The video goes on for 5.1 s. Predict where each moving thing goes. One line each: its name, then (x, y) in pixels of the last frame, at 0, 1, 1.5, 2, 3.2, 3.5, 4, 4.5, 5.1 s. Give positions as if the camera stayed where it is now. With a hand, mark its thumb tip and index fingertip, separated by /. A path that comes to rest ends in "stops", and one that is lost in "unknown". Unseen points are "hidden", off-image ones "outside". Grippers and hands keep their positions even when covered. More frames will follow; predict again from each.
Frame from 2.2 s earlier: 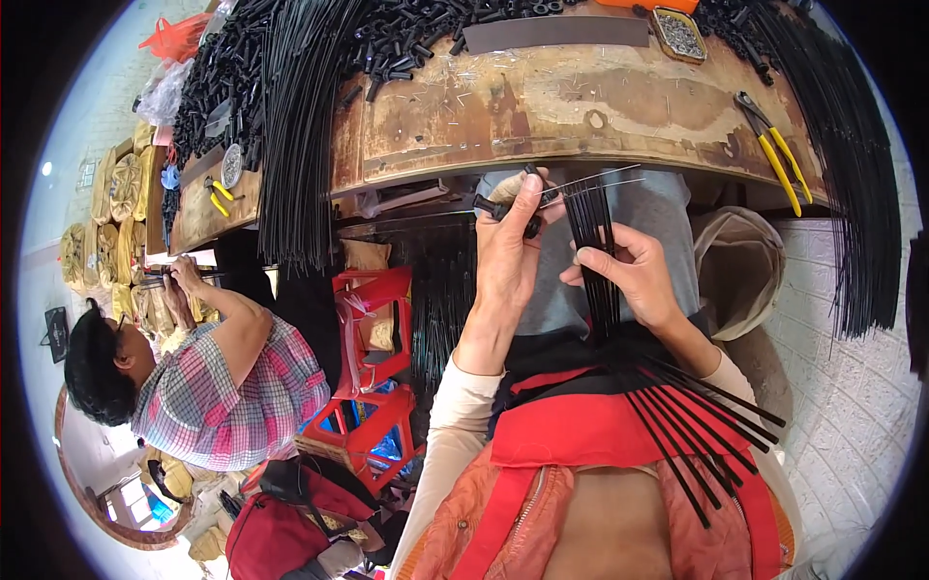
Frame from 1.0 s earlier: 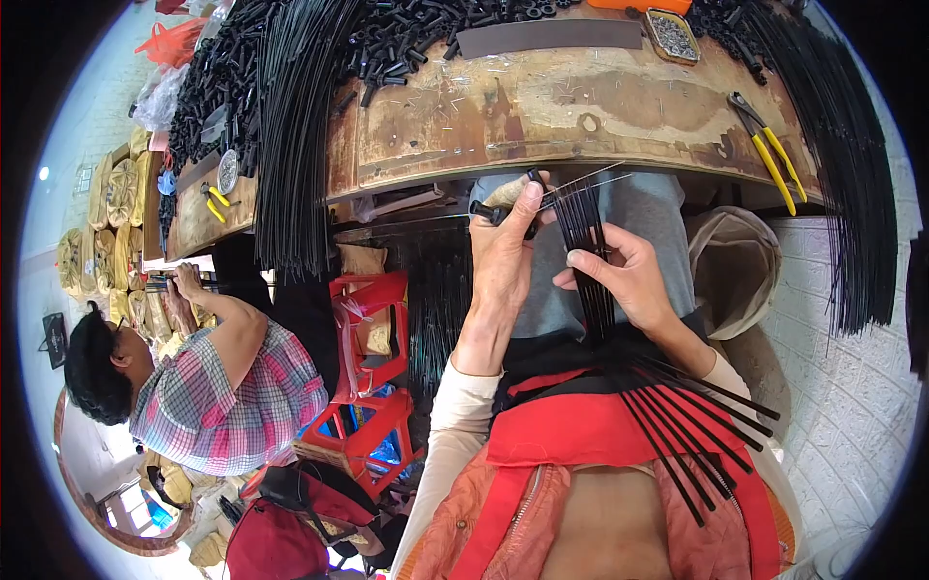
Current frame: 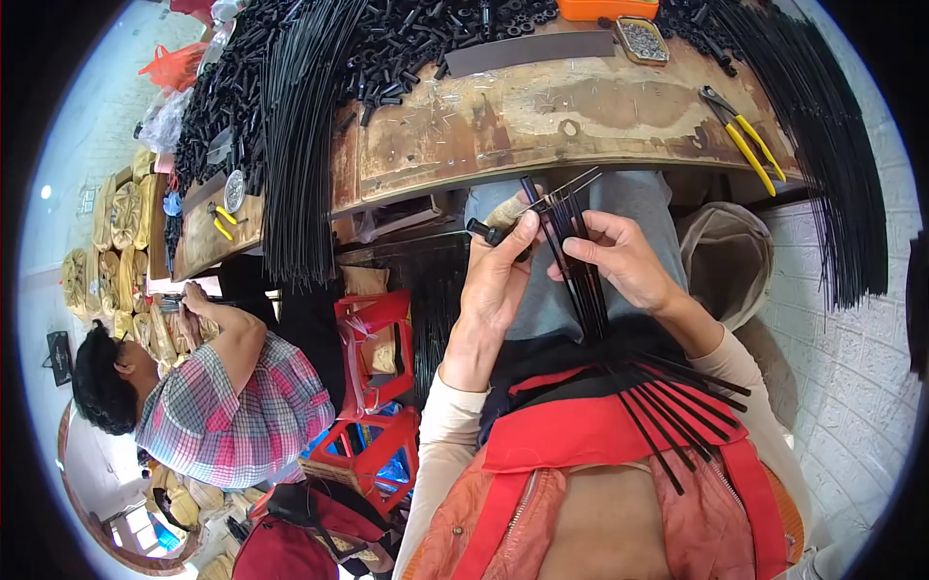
bundle of black umbrella ribs: (584, 284) (584, 289) (584, 293) (591, 306) (588, 298) (592, 301) (589, 296) (588, 297) (557, 267)
black plastic umbrella runner: (488, 232) (503, 238) (510, 247) (514, 163) (534, 168) (540, 174) (534, 177) (534, 182) (499, 170)
left hand: (531, 216)/(532, 192) (533, 221)/(552, 207) (532, 228)/(560, 214) (542, 147)/(567, 139) (539, 184)/(532, 164) (545, 191)/(541, 167) (549, 231)/(509, 167) (546, 230)/(517, 165) (520, 228)/(510, 196)
right hand: (569, 243)/(555, 235) (569, 251)/(557, 244) (572, 257)/(552, 241) (579, 264)/(560, 243) (575, 255)/(556, 226) (580, 255)/(559, 229) (576, 251)/(556, 224) (576, 254)/(552, 232) (558, 242)/(545, 226)

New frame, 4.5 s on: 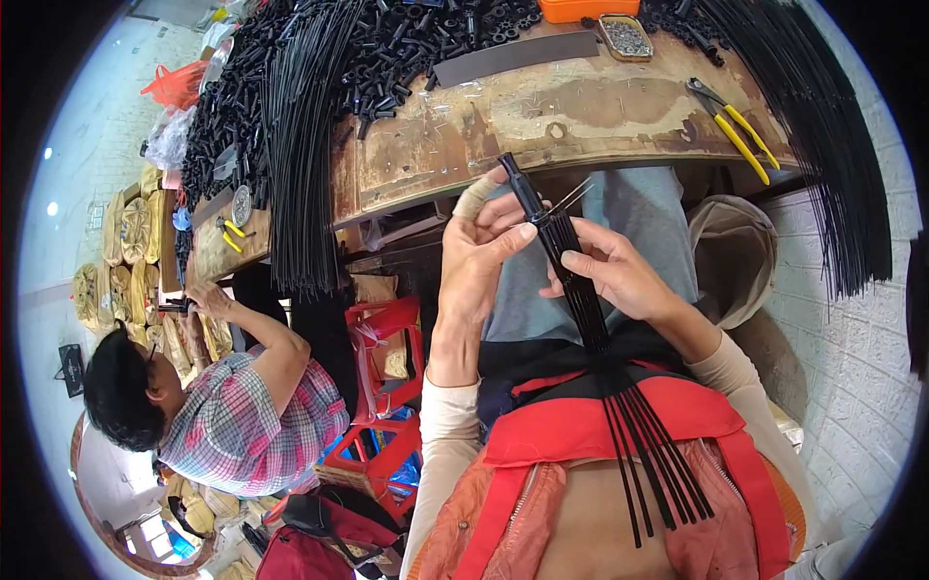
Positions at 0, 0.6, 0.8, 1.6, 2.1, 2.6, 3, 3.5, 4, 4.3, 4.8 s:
bundle of black umbrella ribs: (581, 296) (548, 269) (532, 265) (528, 264) (509, 255) (506, 271) (507, 276) (514, 276) (509, 266) (507, 270) (553, 255)
black plastic umbrella runner: (523, 187) (486, 179) (481, 174) (462, 172) (465, 154) (463, 172) (457, 182) (460, 191) (464, 196) (479, 222) (549, 193)
left hand: (536, 233)/(505, 171) (509, 233)/(499, 203) (499, 223)/(495, 195) (479, 206)/(485, 179) (518, 212)/(495, 183) (517, 227)/(510, 207) (514, 224)/(508, 211) (510, 232)/(510, 214) (524, 233)/(530, 226) (533, 255)/(541, 251) (594, 243)/(589, 222)
right hand: (567, 255)/(543, 235) (547, 245)/(534, 230) (537, 244)/(527, 234) (527, 234)/(512, 229) (521, 229)/(513, 217) (513, 239)/(520, 221) (512, 239)/(518, 218) (520, 243)/(513, 237) (523, 241)/(494, 238) (571, 276)/(556, 264) (726, 123)/(722, 119)

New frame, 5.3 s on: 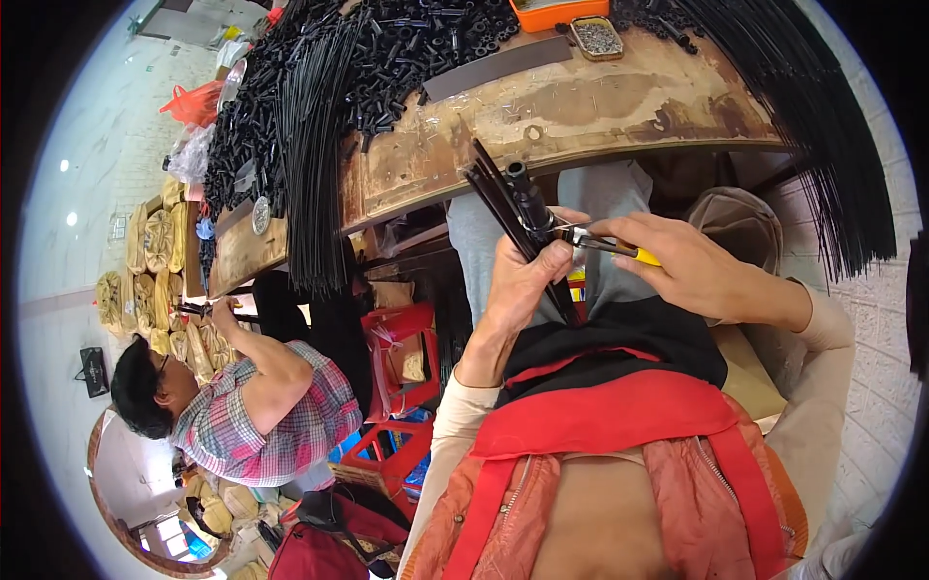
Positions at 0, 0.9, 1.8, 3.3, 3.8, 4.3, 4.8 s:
bundle of black umbrella ribs: (534, 254) (550, 242) (546, 237) (515, 258) (520, 253) (512, 251) (513, 248)
black plastic umbrella runner: (527, 196) (559, 197) (547, 183) (506, 205) (516, 202) (492, 189) (495, 192)
yellow-handled pliers: (621, 246) (639, 255) (631, 255) (611, 257) (605, 238) (605, 234) (606, 206)
left hand: (566, 244)/(576, 219) (592, 241)/(599, 198) (571, 223)/(585, 192) (539, 245)/(548, 245) (552, 239)/(556, 236) (537, 226)/(534, 218) (535, 226)/(539, 230)
right hand: (628, 264)/(605, 233) (652, 272)/(636, 249) (642, 281)/(628, 255) (608, 269)/(625, 294) (616, 270)/(643, 250) (644, 235)/(595, 192) (651, 212)/(592, 168)

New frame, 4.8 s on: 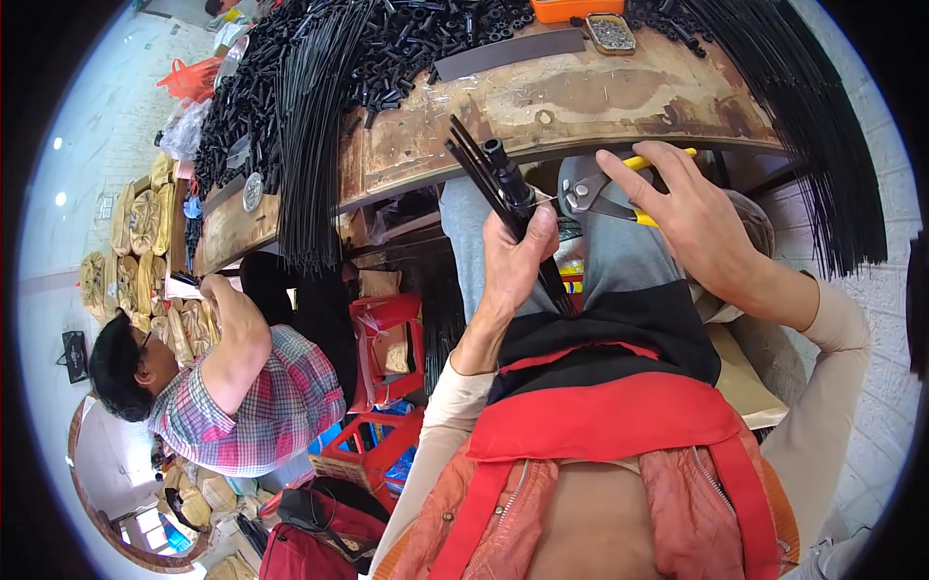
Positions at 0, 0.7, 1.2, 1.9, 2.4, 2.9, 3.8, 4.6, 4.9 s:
bundle of black umbrella ribs: (523, 232) (517, 242) (522, 239) (530, 230) (536, 239) (527, 236) (522, 236) (529, 248) (536, 251)
black plastic umbrella runner: (508, 174) (505, 187) (515, 185) (527, 184) (530, 190) (515, 188) (513, 181) (526, 205) (533, 209)
yellow-handled pliers: (627, 191) (617, 208) (621, 205) (623, 206) (621, 207) (608, 203) (616, 213) (614, 258) (635, 265)
left hand: (548, 210)/(549, 216) (550, 221)/(547, 231) (553, 221)/(549, 231) (565, 218)/(556, 226) (560, 219)/(554, 230) (550, 219)/(547, 226) (558, 219)/(562, 185) (566, 247)/(566, 228) (570, 256)/(571, 238)
right hand: (661, 204)/(610, 156) (648, 210)/(601, 164) (658, 206)/(613, 161) (649, 210)/(611, 164) (627, 242)/(622, 176) (630, 238)/(618, 187) (642, 233)/(644, 194) (610, 267)/(605, 284) (630, 267)/(632, 299)

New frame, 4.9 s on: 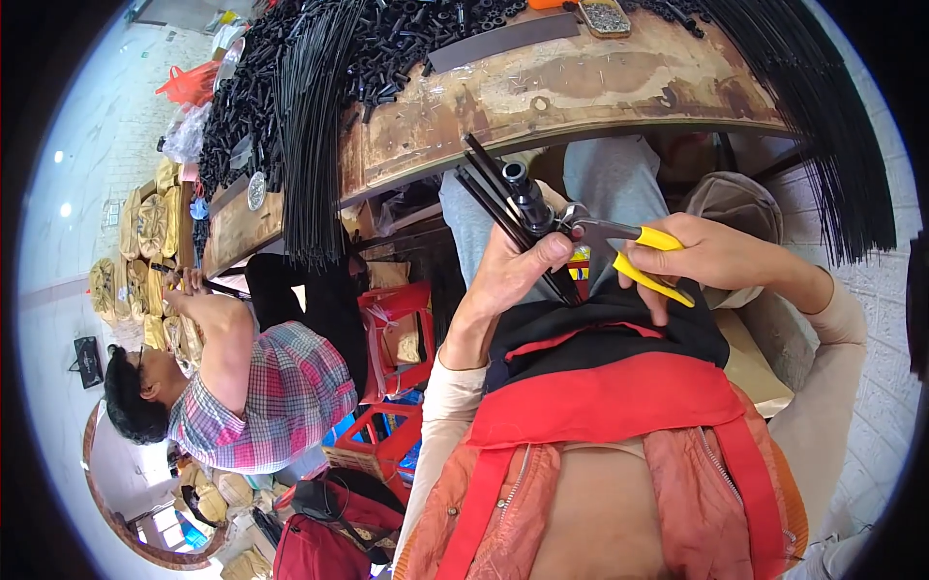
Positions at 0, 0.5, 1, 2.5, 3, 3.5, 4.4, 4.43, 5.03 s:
bundle of black umbrella ribs: (531, 239) (515, 201) (512, 166) (503, 230) (522, 235) (529, 236) (528, 237) (528, 236) (540, 177)
black plastic umbrella runner: (527, 197) (503, 158) (496, 121) (486, 164) (512, 165) (527, 172) (525, 177) (526, 176) (514, 87)
yellow-handled pliers: (633, 251) (632, 177) (628, 68) (588, 107) (597, 126) (629, 178) (624, 184) (625, 187) (567, 66)
left hand: (565, 244)/(568, 226) (533, 186)/(539, 150) (504, 138)/(534, 140) (481, 193)/(518, 157) (499, 195)/(547, 160) (508, 202)/(566, 170) (515, 214)/(567, 175) (518, 212)/(568, 174) (510, 111)/(541, 106)
right hand: (627, 253)/(632, 285) (627, 185)/(627, 168) (642, 76)/(634, 61) (565, 137)/(551, 142) (569, 163)/(554, 165) (580, 202)/(582, 192) (577, 205)/(576, 192) (578, 204)/(576, 192) (557, 103)/(556, 94)

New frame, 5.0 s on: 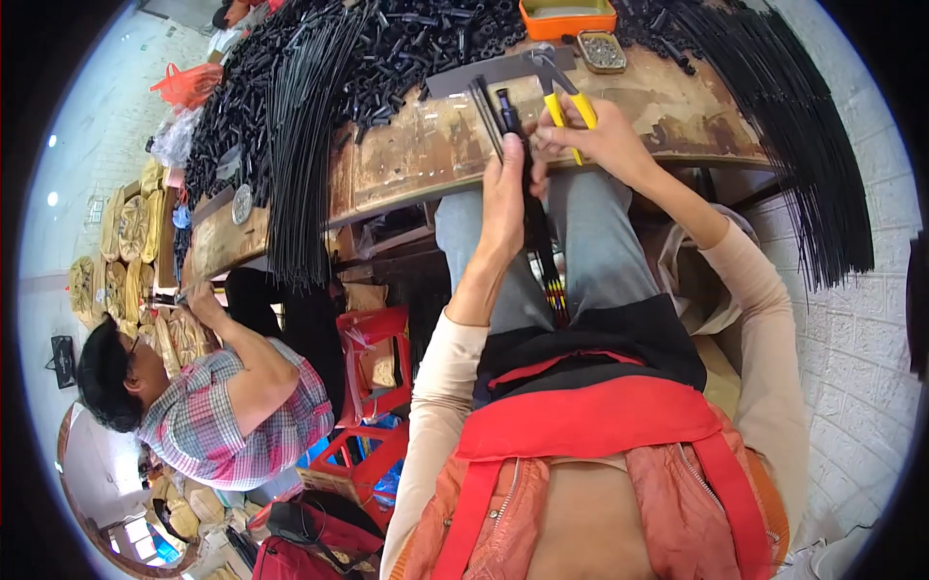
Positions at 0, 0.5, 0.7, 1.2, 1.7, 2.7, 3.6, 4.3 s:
bundle of black umbrella ribs: (530, 210) (502, 231) (509, 235) (496, 236) (492, 232) (542, 246) (539, 260) (534, 252)
black plastic umbrella runner: (509, 119) (483, 172) (506, 188) (491, 192) (489, 185) (544, 183) (543, 200) (534, 192)
yellow-handled pliers: (563, 101) (640, 97) (573, 76) (545, 69) (560, 67) (629, 180) (615, 215) (599, 182)
left hand: (505, 143)/(534, 139) (472, 192)/(522, 198) (494, 210)/(545, 214) (476, 215)/(530, 217) (474, 207)/(526, 210) (529, 211)/(571, 195) (527, 234)/(572, 209) (516, 218)/(562, 184)
right hand: (551, 138)/(550, 129) (635, 109)/(637, 103) (581, 89)/(582, 81) (564, 78)/(562, 71) (570, 83)/(569, 74) (591, 205)/(591, 194) (581, 227)/(583, 201) (596, 222)/(601, 211)

